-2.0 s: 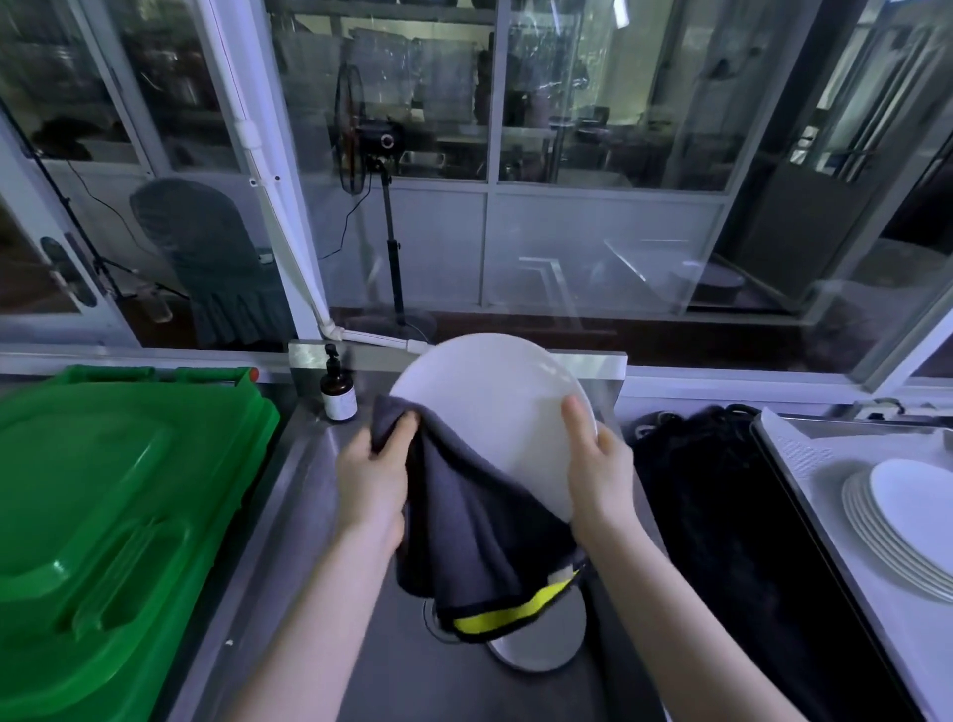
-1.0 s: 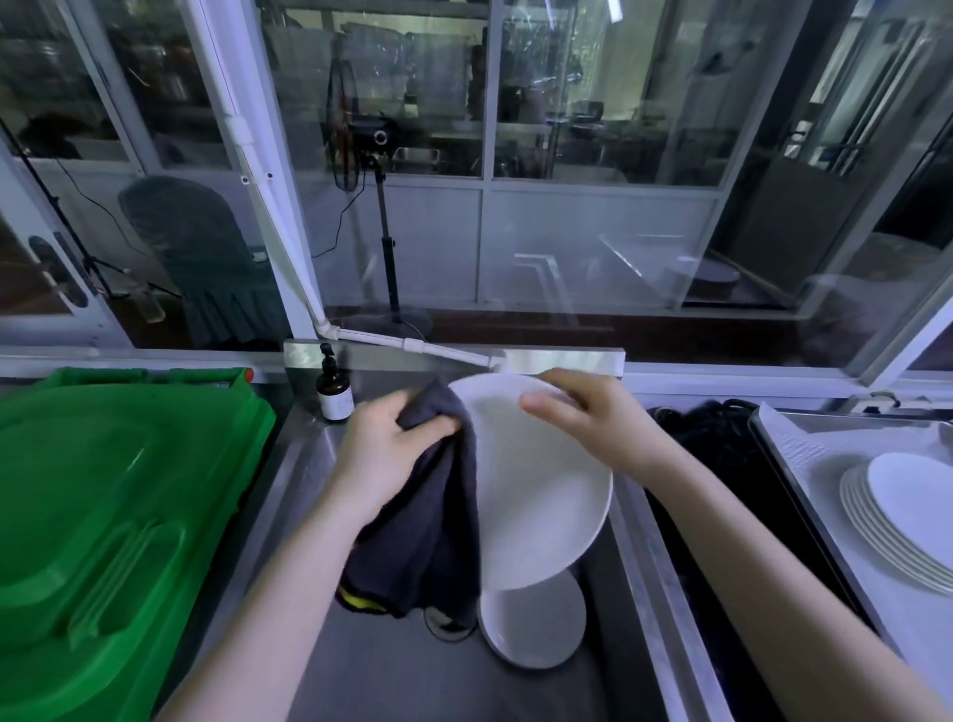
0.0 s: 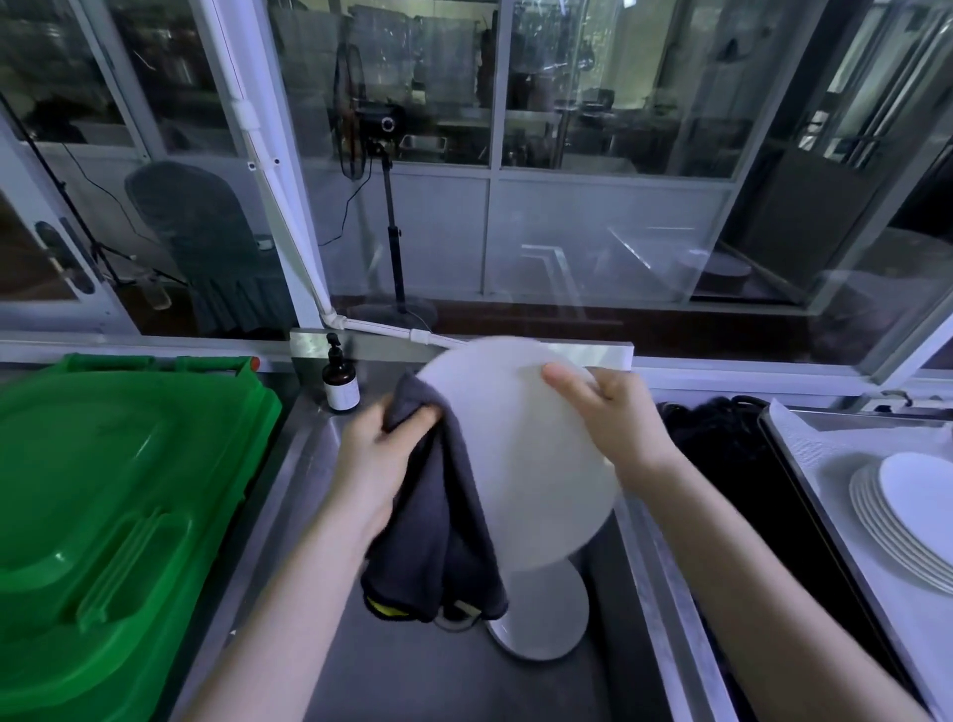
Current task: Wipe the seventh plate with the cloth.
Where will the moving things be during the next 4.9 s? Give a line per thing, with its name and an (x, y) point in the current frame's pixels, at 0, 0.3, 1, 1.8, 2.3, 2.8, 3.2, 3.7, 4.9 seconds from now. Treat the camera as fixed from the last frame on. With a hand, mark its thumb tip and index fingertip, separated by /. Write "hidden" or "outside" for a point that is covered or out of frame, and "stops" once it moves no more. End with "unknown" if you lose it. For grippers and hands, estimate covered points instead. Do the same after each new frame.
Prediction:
dark gray and yellow cloth: (432, 518) (468, 540) (423, 503) (471, 450) (444, 530) (451, 533) (471, 481) (497, 482) (488, 526)
white round plate: (509, 450) (477, 416) (480, 444) (508, 449) (526, 458) (532, 420) (535, 397) (481, 421) (529, 415)
left hand: (434, 405)/(434, 402) (399, 421)/(404, 438) (393, 390)/(370, 384) (499, 427)/(486, 350) (444, 441)/(427, 384) (447, 453)/(424, 394) (475, 477)/(449, 402) (539, 450)/(558, 372) (484, 411)/(470, 351)
right hand: (541, 361)/(581, 409) (559, 402)/(536, 436) (495, 489)/(466, 455) (532, 388)/(488, 410) (602, 393)/(554, 411) (635, 357)/(581, 369) (636, 351)/(581, 355) (582, 361)/(531, 361) (607, 355)/(561, 384)

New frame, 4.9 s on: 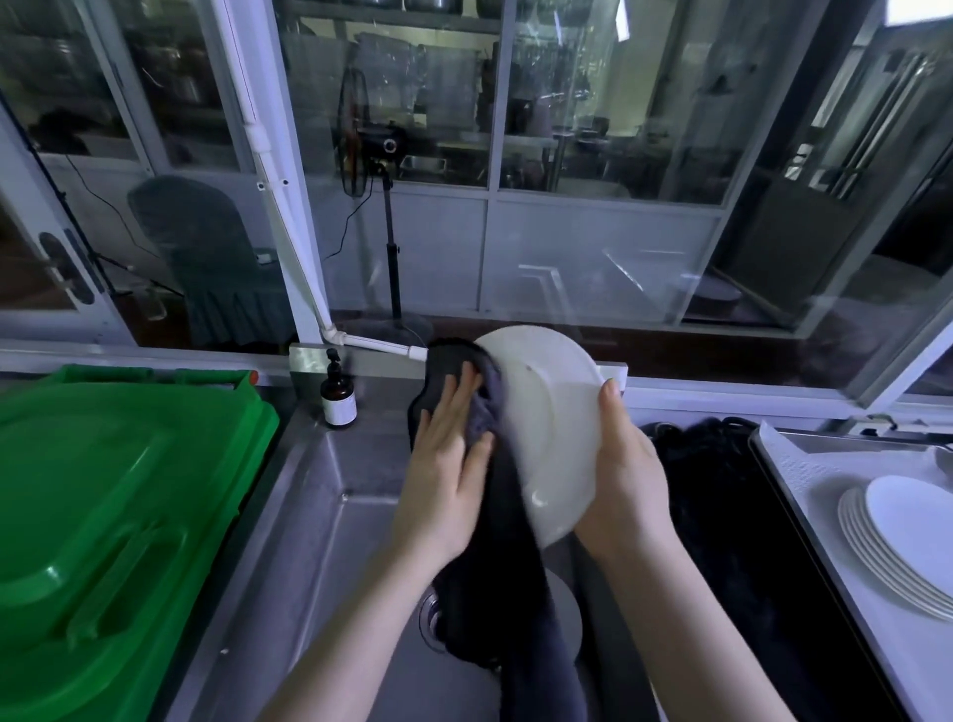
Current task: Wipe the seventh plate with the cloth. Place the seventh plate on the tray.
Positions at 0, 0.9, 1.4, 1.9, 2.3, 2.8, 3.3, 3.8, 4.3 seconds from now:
dark gray and yellow cloth: (488, 543) (502, 456) (508, 546) (540, 522) (600, 592) (662, 630) (776, 648) (900, 600) (894, 604)
white round plate: (529, 435) (530, 438) (570, 471) (636, 459) (665, 505) (738, 548) (913, 595) outside outside
left hand: (485, 430)/(473, 371) (550, 495)/(552, 422) (494, 427)/(488, 407) (524, 432)/(532, 453) (599, 468)/(587, 482) (660, 490)/(650, 489) (817, 546)/(814, 550) (931, 544)/(911, 542) (895, 534)/(898, 525)
right hand: (604, 378)/(559, 405) (619, 387)/(571, 402) (642, 416)/(593, 463) (635, 493)/(635, 495) (661, 576)/(624, 526) (851, 602)/(835, 583) outside outside outside

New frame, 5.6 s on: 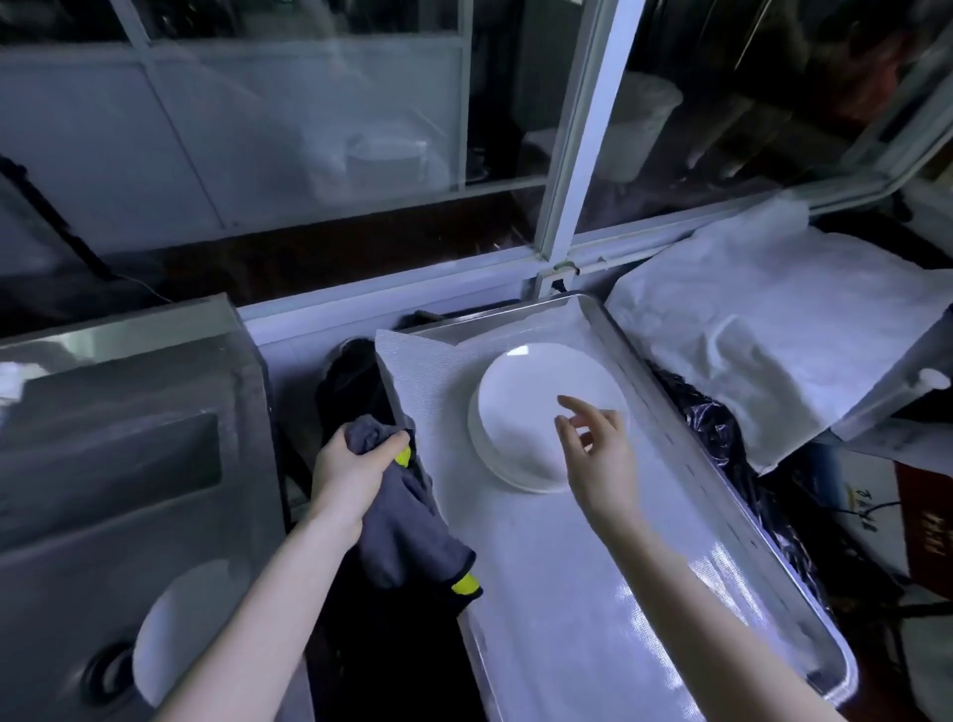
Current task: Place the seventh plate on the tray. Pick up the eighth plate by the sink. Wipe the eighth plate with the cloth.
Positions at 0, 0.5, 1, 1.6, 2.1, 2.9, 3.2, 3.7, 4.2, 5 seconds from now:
dark gray and yellow cloth: (405, 521) (59, 693) outside outside (132, 695) outside outside outside outside outside
white round plate: (197, 628) (197, 628) (197, 628) (197, 628) (197, 628) (169, 640) (104, 654) outside outside outside
left hand: (402, 437)/(391, 435) (66, 585)/(58, 586) outside (98, 673)/(93, 670) (132, 659)/(125, 649) (97, 688)/(91, 681) (6, 702)/outside outside outside outside
right hand: (563, 417)/(554, 399) (241, 556)/(241, 541) (115, 662)/(123, 622) (184, 659)/(198, 601) (223, 632)/(239, 578) (195, 625)/(218, 568) (154, 597)/(164, 601) outside outside outside

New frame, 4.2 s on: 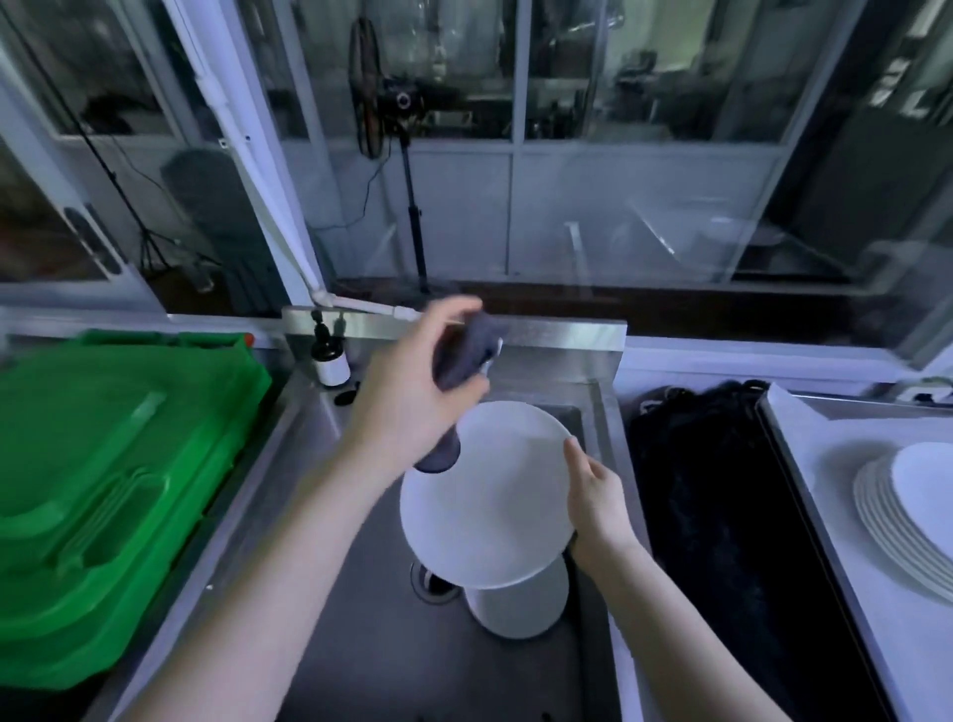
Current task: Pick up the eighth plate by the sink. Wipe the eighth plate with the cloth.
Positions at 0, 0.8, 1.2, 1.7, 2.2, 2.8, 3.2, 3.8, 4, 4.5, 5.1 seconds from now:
dark gray and yellow cloth: (459, 372) (477, 449) (468, 459) (457, 452) (453, 429) (457, 418) (455, 432) (457, 447) (446, 424) (449, 450) (437, 436)
white round plate: (490, 494) (466, 455) (504, 432) (499, 460) (474, 488) (466, 481) (491, 481) (499, 496) (509, 451) (503, 484) (494, 462)
left hand: (483, 384)/(481, 308) (538, 476)/(540, 402) (511, 490)/(520, 415) (481, 450)/(470, 373) (499, 426)/(485, 350) (524, 439)/(516, 360) (497, 411)/(476, 380) (493, 417)/(480, 396) (469, 367)/(455, 353) (477, 413)/(473, 388) (459, 384)/(443, 376)
right hand: (567, 436)/(544, 472) (557, 407)/(525, 439) (591, 381)/(562, 432) (592, 392)/(566, 446) (561, 409)/(532, 454) (548, 394)/(519, 432) (523, 383)/(562, 426) (513, 386)/(530, 414) (547, 351)/(592, 390) (508, 379)/(554, 408) (512, 365)/(553, 396)

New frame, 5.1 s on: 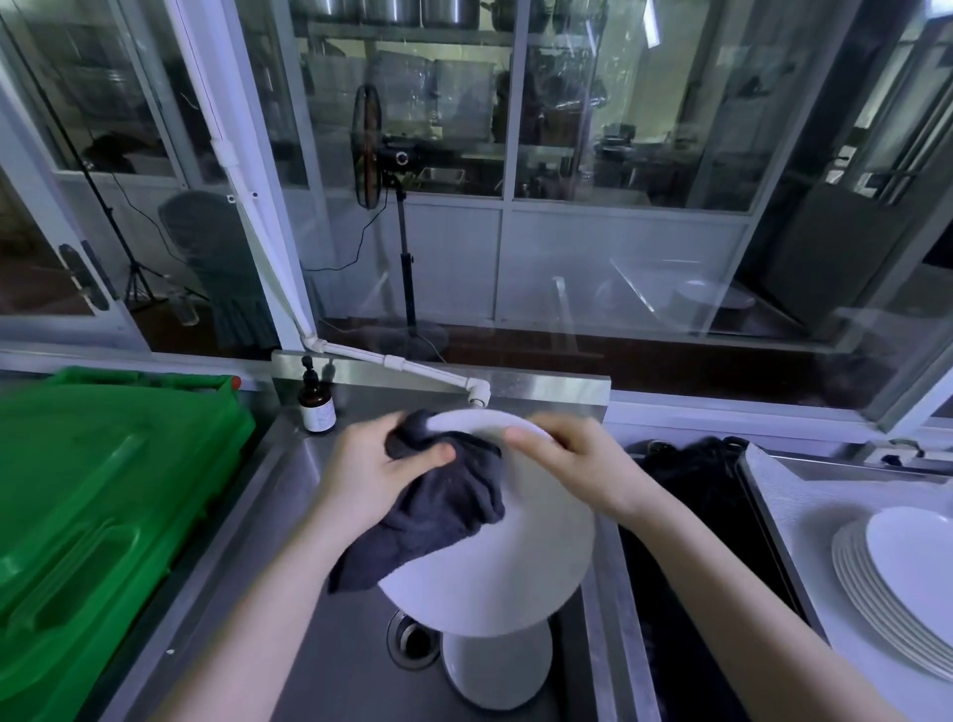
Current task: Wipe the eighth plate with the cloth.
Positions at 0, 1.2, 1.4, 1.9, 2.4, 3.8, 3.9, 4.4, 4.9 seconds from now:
dark gray and yellow cloth: (427, 499) (418, 492) (417, 488) (412, 499) (405, 497) (416, 493) (404, 492) (418, 502) (434, 532)
white round plate: (482, 524) (475, 525) (480, 508) (471, 511) (469, 481) (462, 460) (458, 466) (474, 502) (487, 553)
left hand: (451, 446)/(435, 438) (446, 442)/(436, 427) (435, 427)/(426, 420) (424, 441)/(408, 442) (394, 431)/(391, 439) (375, 428)/(378, 448) (380, 421)/(384, 436) (414, 432)/(407, 440) (457, 467)/(436, 473)
right hand: (504, 430)/(543, 463) (494, 424)/(548, 458) (510, 413)/(562, 456) (493, 420)/(501, 434) (525, 406)/(551, 460) (537, 426)/(527, 472) (531, 413)/(520, 442) (523, 426)/(548, 478) (496, 469)/(527, 492)

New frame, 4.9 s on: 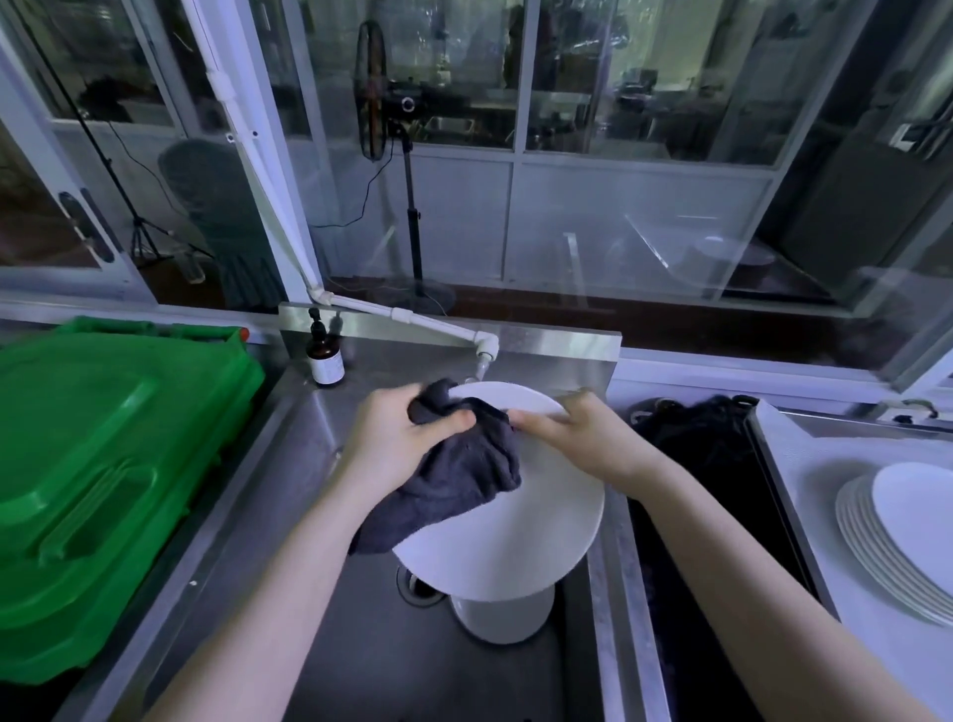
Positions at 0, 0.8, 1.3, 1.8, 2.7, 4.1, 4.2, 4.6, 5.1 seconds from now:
dark gray and yellow cloth: (444, 472) (428, 460) (427, 474) (417, 457) (442, 471) (441, 393) (461, 405) (458, 404) (458, 417)
white round plate: (496, 493) (486, 490) (473, 435) (476, 450) (468, 423) (488, 463) stops
left hand: (466, 410)/(446, 415) (455, 393)/(442, 391) (389, 406)/(389, 423) (418, 385)/(411, 400) (402, 421)/(409, 442) (491, 408)/(472, 348) (515, 429)/(505, 367) (513, 425)/(506, 380) (517, 450)/(523, 384)
right hand: (506, 411)/(535, 436) (498, 396)/(543, 431) (539, 395)/(523, 428) (527, 367)/(546, 412) (550, 404)/(519, 420) (524, 370)/(492, 427) (537, 364)/(495, 397) (540, 370)/(494, 402) (542, 372)/(496, 403)

